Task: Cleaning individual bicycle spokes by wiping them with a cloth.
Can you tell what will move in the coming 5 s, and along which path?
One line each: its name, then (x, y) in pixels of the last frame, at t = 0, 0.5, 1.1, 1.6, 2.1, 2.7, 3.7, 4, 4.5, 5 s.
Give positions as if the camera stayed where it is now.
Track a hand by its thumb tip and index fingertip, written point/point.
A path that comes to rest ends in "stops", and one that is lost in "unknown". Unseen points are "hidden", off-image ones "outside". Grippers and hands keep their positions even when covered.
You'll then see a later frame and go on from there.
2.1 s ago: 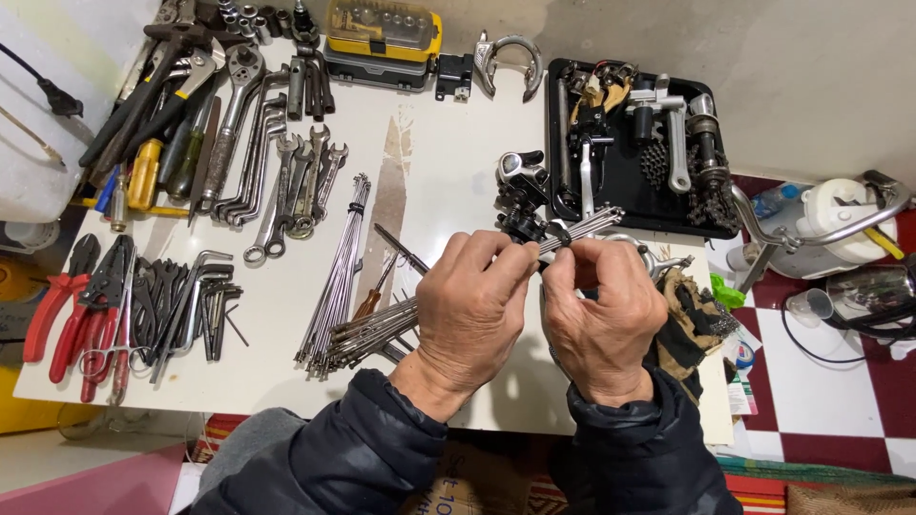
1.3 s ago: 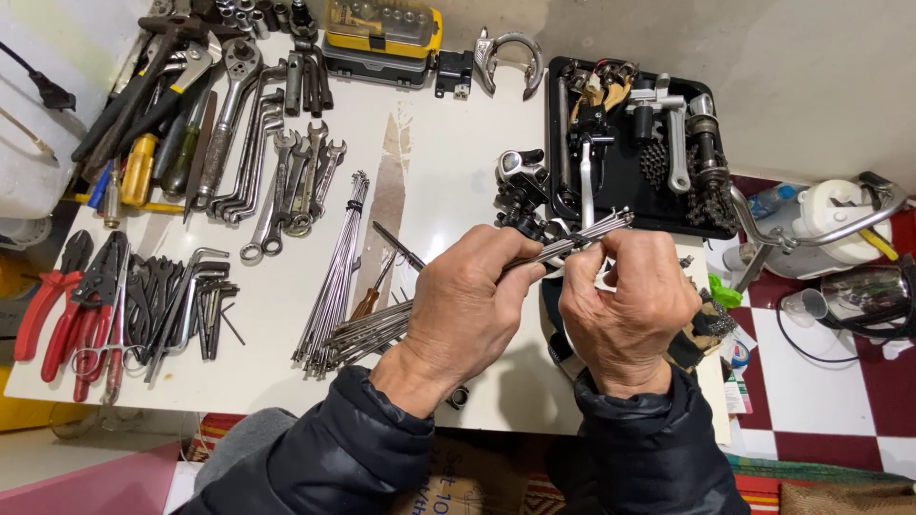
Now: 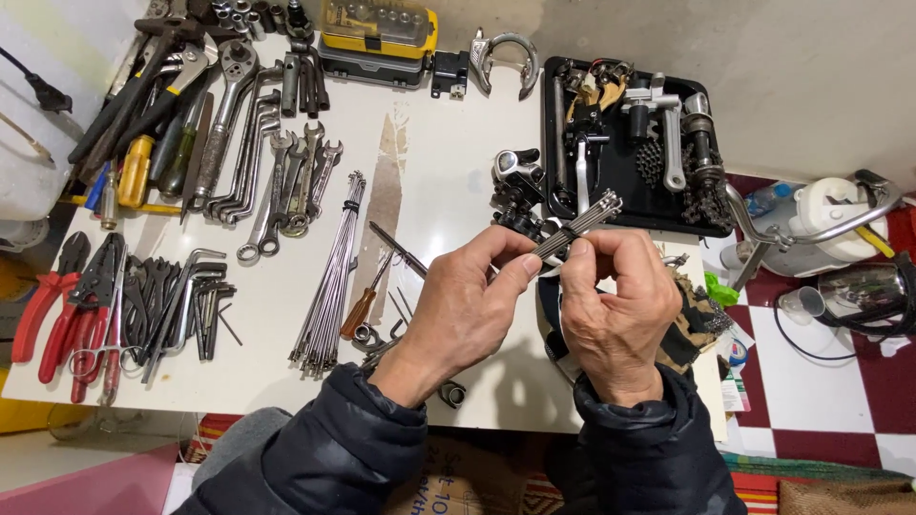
loose bundle of steel bicycle spokes: (504, 272) (523, 275) (494, 279) (483, 271) (463, 273) (437, 277) (463, 278) (465, 275) (486, 291) (508, 279)
small black elastic band: (568, 235) (582, 244) (568, 252) (573, 243) (559, 232) (550, 240) (577, 254) (575, 254) (571, 258) (570, 245)
left hand: (531, 256)/(539, 254) (553, 275)/(561, 257) (528, 263)/(547, 260) (530, 248)/(545, 243) (520, 245)/(532, 239) (510, 249)/(516, 247) (518, 256)/(548, 255) (520, 254)/(548, 254) (547, 271)/(551, 258) (546, 260)/(550, 253)
right hand: (586, 236)/(580, 246) (628, 238)/(621, 246) (609, 251)/(604, 259) (607, 256)/(597, 243) (591, 255)/(584, 246) (579, 260)/(579, 269) (622, 239)/(655, 220) (623, 236)/(656, 223) (611, 237)/(639, 212) (585, 247)/(597, 235)

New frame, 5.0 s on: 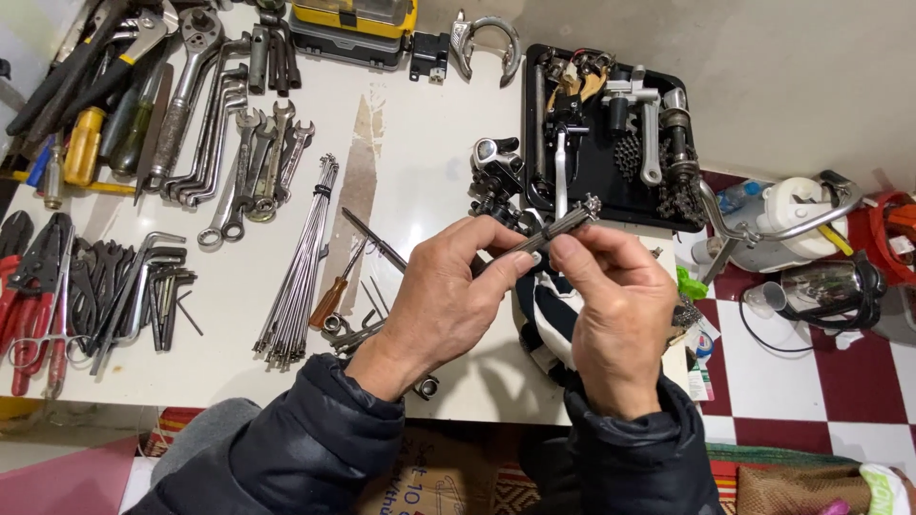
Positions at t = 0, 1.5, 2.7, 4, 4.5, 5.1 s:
loose bundle of steel bicycle spokes: (484, 269) (477, 274) (494, 273) (499, 266) (477, 268) (441, 270)
small black elastic band: (548, 235) (555, 238) (567, 240) (563, 238) (554, 228) (562, 247)
left hand: (522, 250)/(527, 242) (532, 249)/(540, 236) (531, 263)/(540, 250) (525, 249)/(546, 246) (522, 239)/(536, 227) (521, 249)/(533, 245)
right hand: (563, 237)/(575, 225) (607, 233)/(603, 244) (622, 235)/(619, 242) (567, 254)/(582, 225) (549, 236)/(564, 231) (586, 233)/(594, 242)

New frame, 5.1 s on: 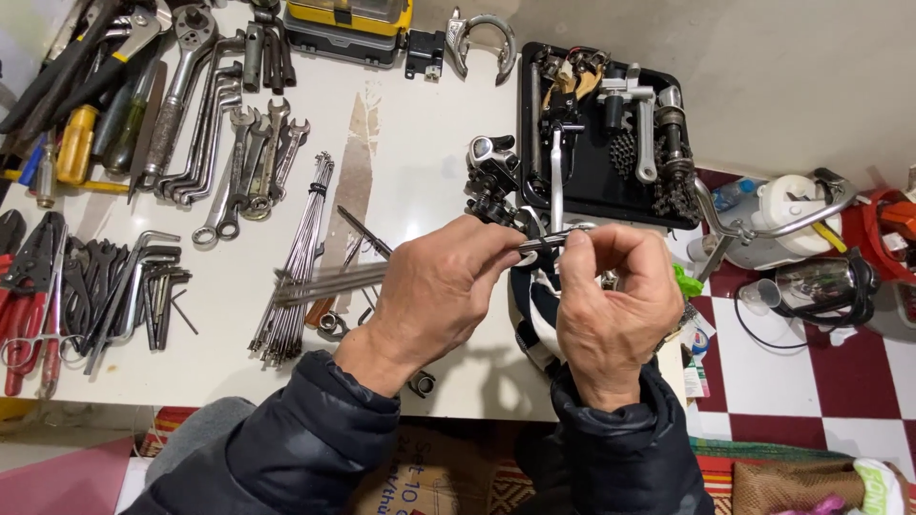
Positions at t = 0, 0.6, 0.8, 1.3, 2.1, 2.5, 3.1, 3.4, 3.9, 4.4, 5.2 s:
loose bundle of steel bicycle spokes: (437, 266) (421, 261) (432, 263) (460, 250) (464, 248) (430, 205) (449, 197) (538, 191) (533, 195) (518, 194) (445, 228)
small black elastic band: (557, 243) (566, 228) (578, 233) (555, 240) (571, 228) hidden hidden hidden hidden hidden hidden
large wooden-handled screwdriver: (389, 255) (389, 255) (389, 255) (389, 255) (389, 255) (389, 255) (389, 255) (389, 255) (402, 281) (369, 273) (349, 264)
left hand: (516, 245)/(528, 241) (498, 236)/(511, 237) (503, 250)/(518, 251) (498, 231)/(511, 220) (484, 226)/(498, 214) (428, 163)/(462, 160) (421, 175)/(445, 165) (484, 286)/(479, 288) (470, 348)/(458, 313) (414, 340)/(409, 329) (459, 230)/(461, 234)
right hand: (580, 228)/(588, 237) (581, 238)/(586, 239) (589, 236)/(601, 230) (565, 253)/(571, 236) (581, 239)/(586, 233) (496, 270)/(499, 247) (477, 282)/(466, 287) (536, 246)/(521, 254) (528, 242)/(512, 251) (515, 246)/(499, 253) (457, 277)/(443, 282)

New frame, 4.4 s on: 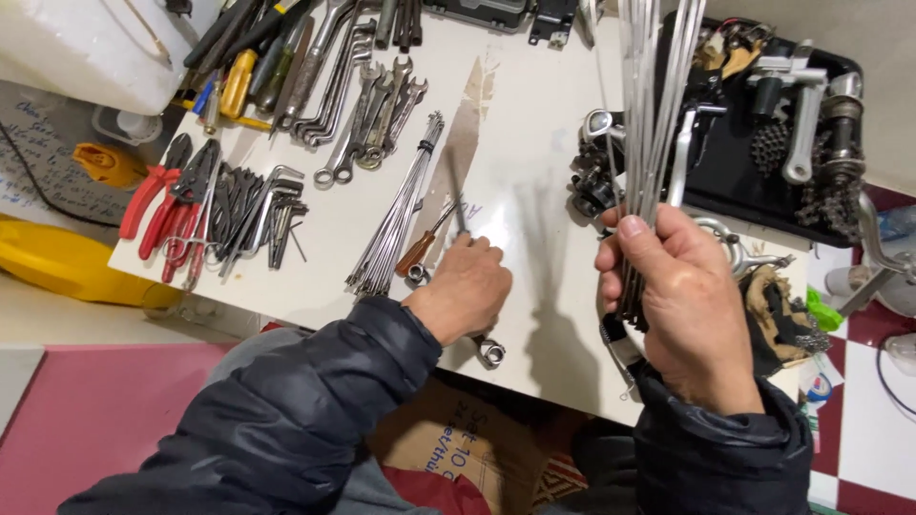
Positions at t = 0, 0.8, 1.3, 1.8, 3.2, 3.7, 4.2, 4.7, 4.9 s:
loose bundle of steel bicycle spokes: (644, 160) (546, 184) (530, 212) (515, 243) (544, 244) stops
brown and black striped cloth: (776, 318) (776, 318) (776, 318) (776, 318) (776, 318) (786, 349) (787, 348) (891, 304) (890, 291)
single steel bicycle spoke: hidden hidden hidden hidden hidden hidden (507, 223) (529, 255) (544, 251)
single steel bicycle spoke: hidden hidden hidden hidden hidden (514, 255) (518, 256) (545, 257) (549, 252)
large wooden-handled screwdriver: (464, 232) (444, 222) stops
left hand: (493, 308)/(490, 297) (569, 193)/(567, 201) (545, 218)/(539, 226) (524, 251)/(527, 272) (531, 273)/(526, 257) (530, 264)/(527, 254) (517, 255)/(507, 250) (545, 280)/(539, 272) (557, 279)/(558, 269)
right hand: (627, 220)/(606, 226) (555, 245)/(538, 248) (539, 270)/(536, 254) (528, 313)/(531, 276) (669, 322)/(668, 314) (779, 279)/(790, 269) (789, 328)/(804, 312) outside outside

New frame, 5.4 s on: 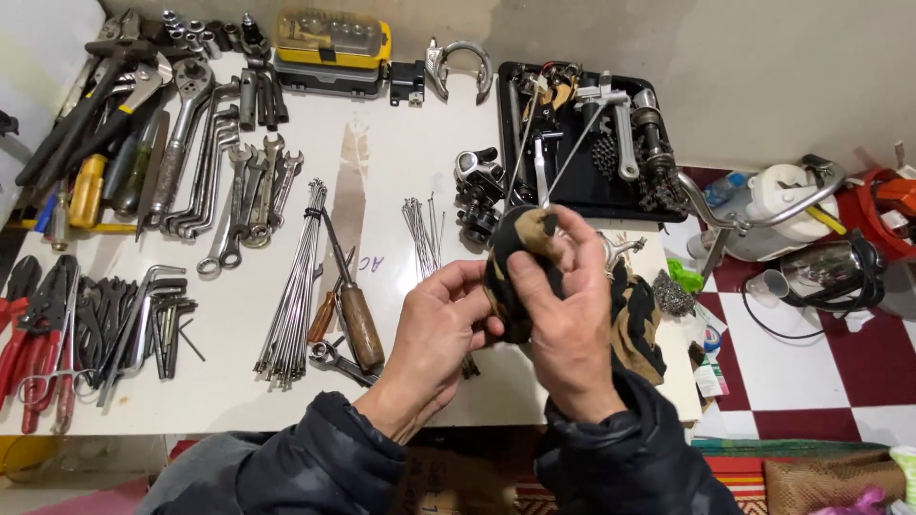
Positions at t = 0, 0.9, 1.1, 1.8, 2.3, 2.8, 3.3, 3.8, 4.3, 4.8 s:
brown and black striped cloth: (524, 265) (534, 261) (608, 233) (617, 245) (553, 274) (540, 287) (617, 253) (599, 262) (589, 267) (578, 272)
single steel bicycle spoke: (551, 186) (563, 205) (598, 231) (602, 234) (576, 196) (577, 198) (601, 230) (599, 233) (574, 257) (568, 256)
single steel bicycle spoke: (517, 175) (525, 184) (551, 228) (559, 225) (539, 183) (540, 184) (555, 219) (562, 213) (414, 284) hidden
left hand: (501, 286)/(506, 272) (497, 285)/(506, 277) (510, 314)/(520, 309) (510, 311)/(525, 308) (496, 281)/(511, 278) (501, 278)/(517, 275) (507, 303)/(521, 301) (518, 305)/(528, 291) (437, 295)/(440, 293) (443, 307)/(412, 294)
right hand: (524, 255)/(548, 220) (556, 213)/(569, 196) (654, 174)/(653, 159) (654, 192)/(647, 172) (565, 229)/(567, 202) (550, 246)/(556, 218) (650, 199)/(640, 189) (626, 207)/(628, 189) (630, 207)/(639, 185) (620, 210)/(628, 189)

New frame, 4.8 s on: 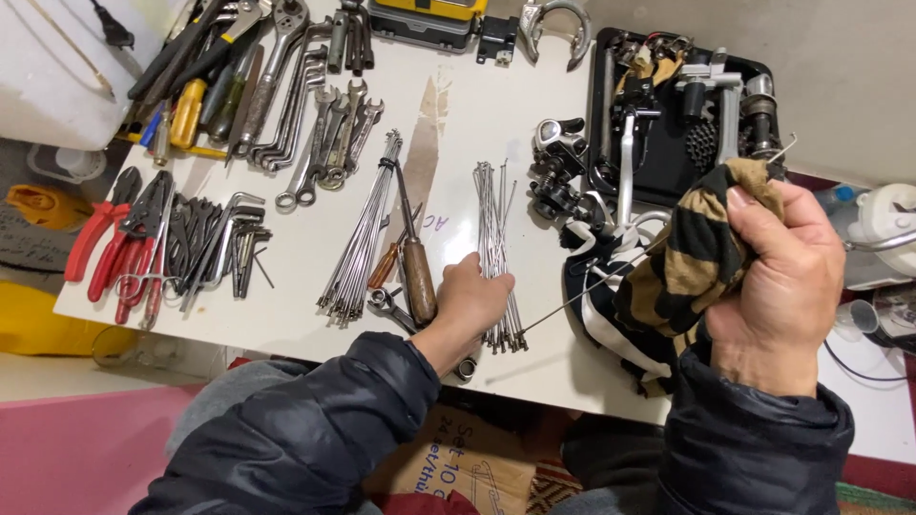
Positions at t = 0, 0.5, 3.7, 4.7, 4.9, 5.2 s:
brown and black striped cloth: (698, 250) (689, 250) (662, 250) (655, 248) (654, 246) (643, 245)
single steel bicycle spoke: (657, 240) (646, 245) (609, 260) (601, 259) (605, 254) (594, 254)
large wooden-handled screwdriver: (411, 237) (409, 236) (274, 164) (258, 155) stops
small orange-handled screwdriver: (394, 248) hidden (282, 187) (271, 190) stops
left hand: (506, 275)/(474, 258) (471, 270)/(436, 235) (296, 178)/(265, 156) (416, 320)/(433, 308) (413, 313)/(425, 311) (421, 316)/(426, 311)
right hand: (732, 198)/(746, 176) (718, 197)/(732, 177) (681, 194)/(666, 198) (682, 193)/(675, 171) (679, 191)/(668, 184) (667, 190)/(646, 184)

